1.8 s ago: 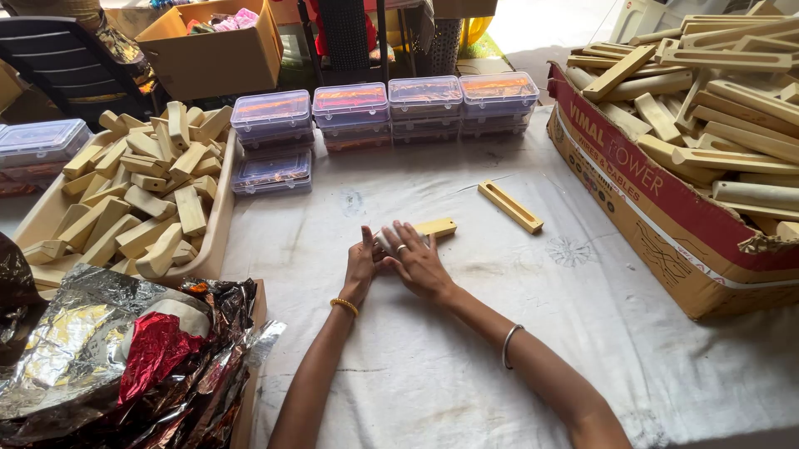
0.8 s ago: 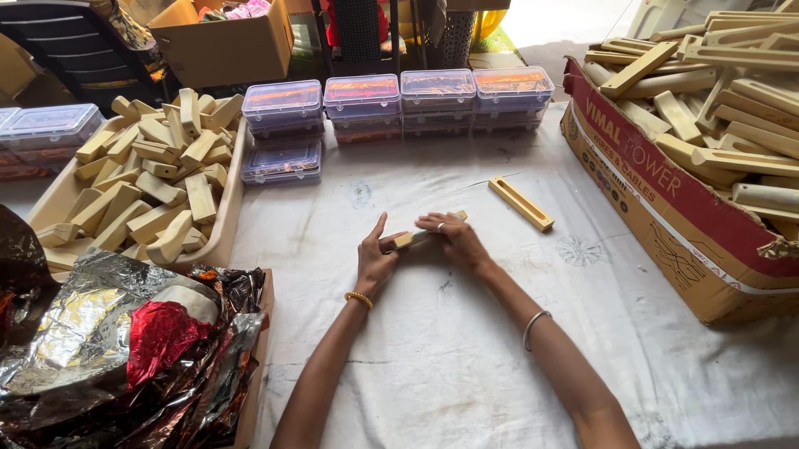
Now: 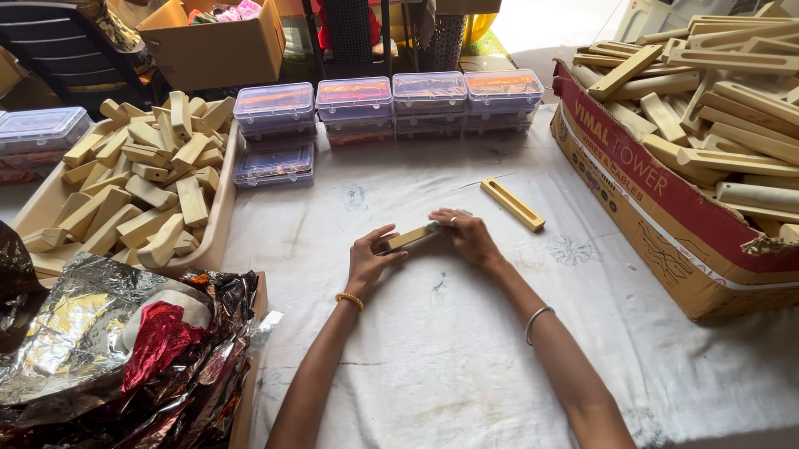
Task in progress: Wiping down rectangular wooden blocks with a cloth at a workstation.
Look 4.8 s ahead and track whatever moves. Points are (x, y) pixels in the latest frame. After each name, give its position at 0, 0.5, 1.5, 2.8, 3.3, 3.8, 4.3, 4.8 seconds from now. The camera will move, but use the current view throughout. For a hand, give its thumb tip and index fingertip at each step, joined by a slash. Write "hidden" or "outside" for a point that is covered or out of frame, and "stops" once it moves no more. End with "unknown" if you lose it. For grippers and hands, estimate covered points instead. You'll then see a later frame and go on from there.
small grey cloth: (442, 226) (400, 244) (419, 241) (420, 234) (400, 241) (417, 235) (412, 237) (437, 227)
right hand: (440, 227)/(429, 217) (407, 245)/(403, 236) (420, 250)/(411, 240) (430, 241)/(423, 234) (413, 241)/(406, 235) (423, 232)/(412, 227) (422, 232)/(412, 228) (448, 223)/(442, 217)

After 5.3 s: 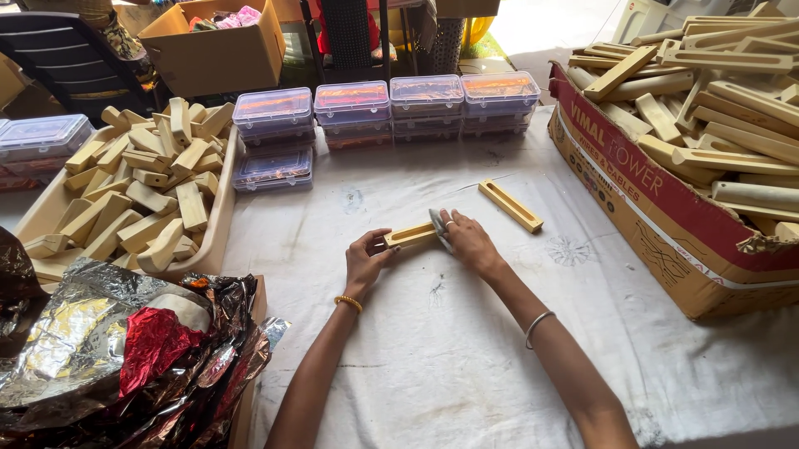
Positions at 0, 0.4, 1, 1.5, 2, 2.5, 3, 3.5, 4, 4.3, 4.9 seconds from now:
grooved rectangular wooden block: (422, 232) (423, 235) (424, 235) (420, 237) (420, 239) (422, 238) (424, 245) (421, 248) (421, 248) (421, 248) (424, 242)
small grey cloth: (439, 226) (431, 225) (435, 229) (447, 234) (414, 242) (405, 246) (421, 240) (420, 242) (421, 244) (425, 240) (409, 249)
left hand: (397, 249)/(391, 230) (401, 254)/(394, 234) (400, 255)/(395, 236) (400, 256)/(390, 238) (402, 258)/(399, 235) (403, 256)/(400, 235) (410, 266)/(391, 230) outside (418, 432)/outside outside (403, 274)/(385, 259)
right hand: (457, 236)/(446, 211) (449, 242)/(442, 212) (446, 226)/(443, 231) (440, 249)/(442, 253) (415, 244)/(413, 242) (409, 245)/(403, 245) (430, 240)/(425, 239) (436, 237)/(428, 234) (434, 245)/(427, 235) (435, 245)/(430, 232) (420, 248)/(415, 243)

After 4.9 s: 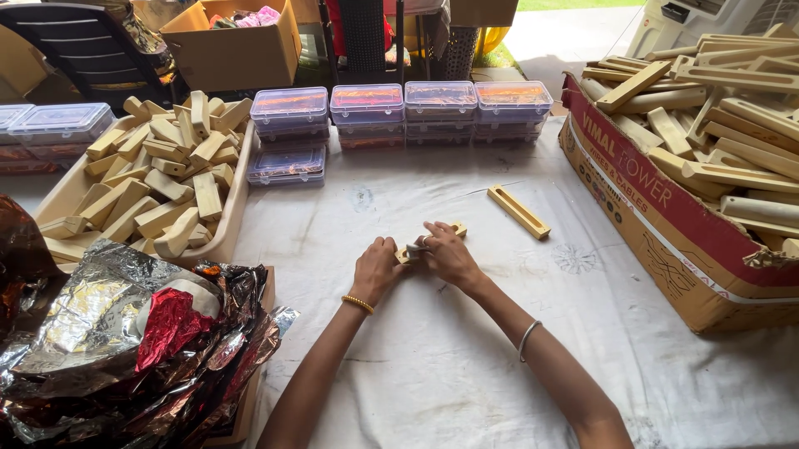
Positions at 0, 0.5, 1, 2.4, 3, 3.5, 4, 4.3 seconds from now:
small grey cloth: (416, 249) (433, 235) (406, 239) (421, 238) (455, 232) (408, 247) (435, 232) (425, 234)
left hand: (409, 274)/(392, 258) (407, 253)/(398, 236) (398, 252)/(396, 237) (406, 254)/(392, 230) (405, 256)/(396, 238) (401, 259)/(394, 244) stops
right hand: (427, 248)/(422, 244) (447, 236)/(446, 242) (415, 255)/(394, 231) (429, 245)/(418, 232) (459, 230)/(453, 221) (411, 253)/(403, 239) (439, 237)/(435, 224) (429, 239)/(425, 226)

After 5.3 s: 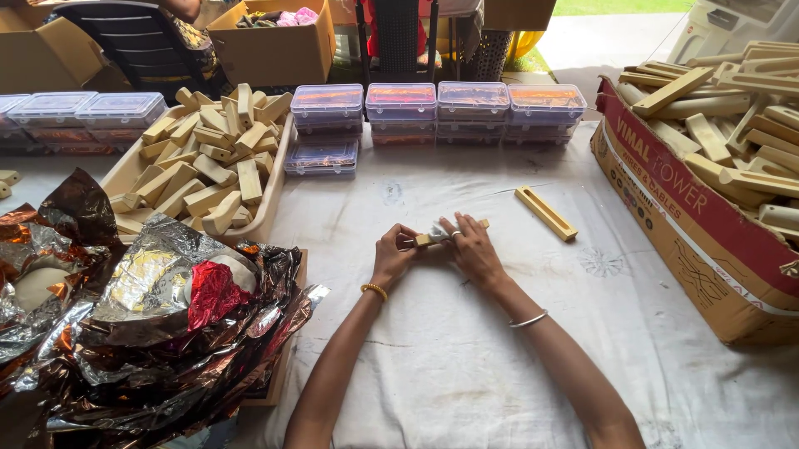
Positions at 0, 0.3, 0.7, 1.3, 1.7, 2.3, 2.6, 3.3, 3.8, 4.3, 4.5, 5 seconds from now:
grooved rectangular wooden block: (451, 233) (447, 235) (453, 233) (451, 240) (455, 243) (454, 243) (457, 235) (470, 227) (479, 213) (480, 219) (482, 207) (495, 238)
small grey cloth: (441, 232) (444, 230) (462, 223) (479, 229) (419, 247) (456, 235) (444, 237) (497, 210) (512, 204) (506, 203) (509, 206) (518, 201)
left hand: (419, 246)/(415, 235) (420, 246)/(420, 232) (432, 248)/(426, 234) (429, 254)/(414, 217) (424, 260)/(413, 212) (430, 257)/(421, 221) (429, 246)/(425, 219) (449, 243)/(439, 236) (459, 225)/(447, 225) (453, 230)/(444, 247) (456, 221)/(460, 249) (475, 251)/(471, 288)
right hand: (447, 241)/(443, 217) (448, 246)/(440, 218) (458, 229)/(467, 211) (477, 228)/(487, 221) (429, 252)/(419, 233) (450, 239)/(451, 222) (453, 246)/(438, 223) (503, 206)/(491, 199) (527, 191)/(503, 193) (515, 193)/(498, 192) (520, 194)/(492, 191) (543, 194)/(511, 186)

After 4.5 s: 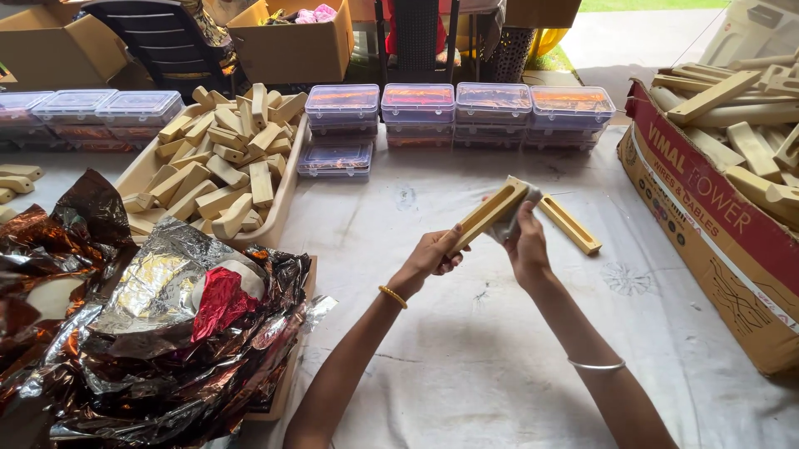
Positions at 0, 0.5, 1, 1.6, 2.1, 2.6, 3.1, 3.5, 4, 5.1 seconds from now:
grooved rectangular wooden block: (488, 215) (501, 247) (456, 226) (472, 236) (438, 229) (452, 232) (412, 227) (415, 227) (460, 233) (465, 227)
small grey cloth: (516, 215) (526, 209) (466, 248) (471, 236) (495, 238) (481, 257) (478, 238) (494, 278) (489, 251) (463, 259)
left hand: (461, 228)/(464, 256) (481, 259)/(475, 296) (447, 244)/(459, 275) (465, 255)/(469, 289) (443, 246)/(460, 272) (455, 250)/(466, 264) (423, 241)/(445, 249) (423, 242)/(445, 253) (457, 249)/(467, 268) (460, 267)/(462, 277)
right hand: (527, 203)/(499, 198) (552, 202)/(519, 194) (472, 232)/(449, 228) (466, 236)/(451, 227) (514, 212)/(498, 218) (479, 231)/(475, 225) (502, 216)/(500, 210) (519, 232)/(525, 237) (498, 220)/(495, 229) (448, 250)/(457, 226)

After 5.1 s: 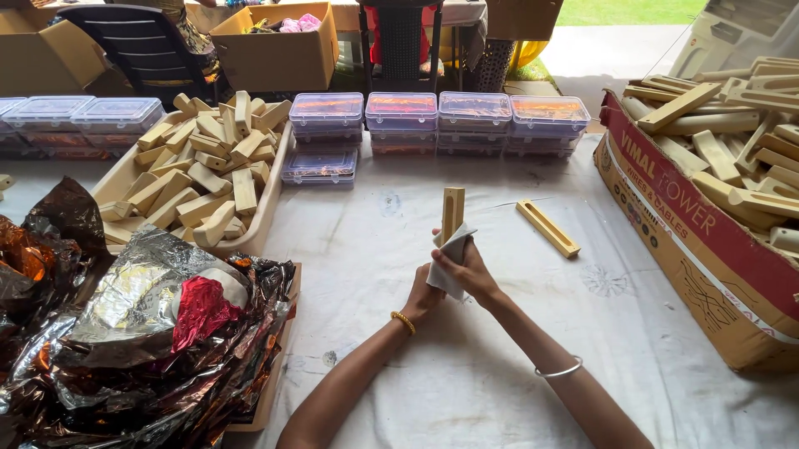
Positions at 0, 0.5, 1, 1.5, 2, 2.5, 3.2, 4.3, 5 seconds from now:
grooved rectangular wooden block: (451, 231) (485, 263) (492, 254) (464, 219) (470, 241) (466, 225) (472, 241) (476, 251) (476, 249)
small grey cloth: (449, 262) (490, 246) (509, 238) (451, 241) (482, 227) (452, 248) (460, 252) (490, 239) (481, 245)
left hand: (447, 270)/(448, 280) (469, 277)/(461, 299) (467, 269)/(465, 290) (456, 267)/(449, 251) (460, 279)/(438, 265) (453, 272)/(444, 266) (447, 257)/(453, 276) (452, 264)/(452, 284) (468, 281)/(463, 260)
right hand: (435, 253)/(443, 229) (500, 216)/(490, 218) (513, 208)/(511, 215) (442, 219)/(445, 224) (480, 203)/(485, 203) (459, 214)/(451, 225) (465, 215)/(467, 220) (493, 207)/(498, 210) (485, 211)/(488, 216)

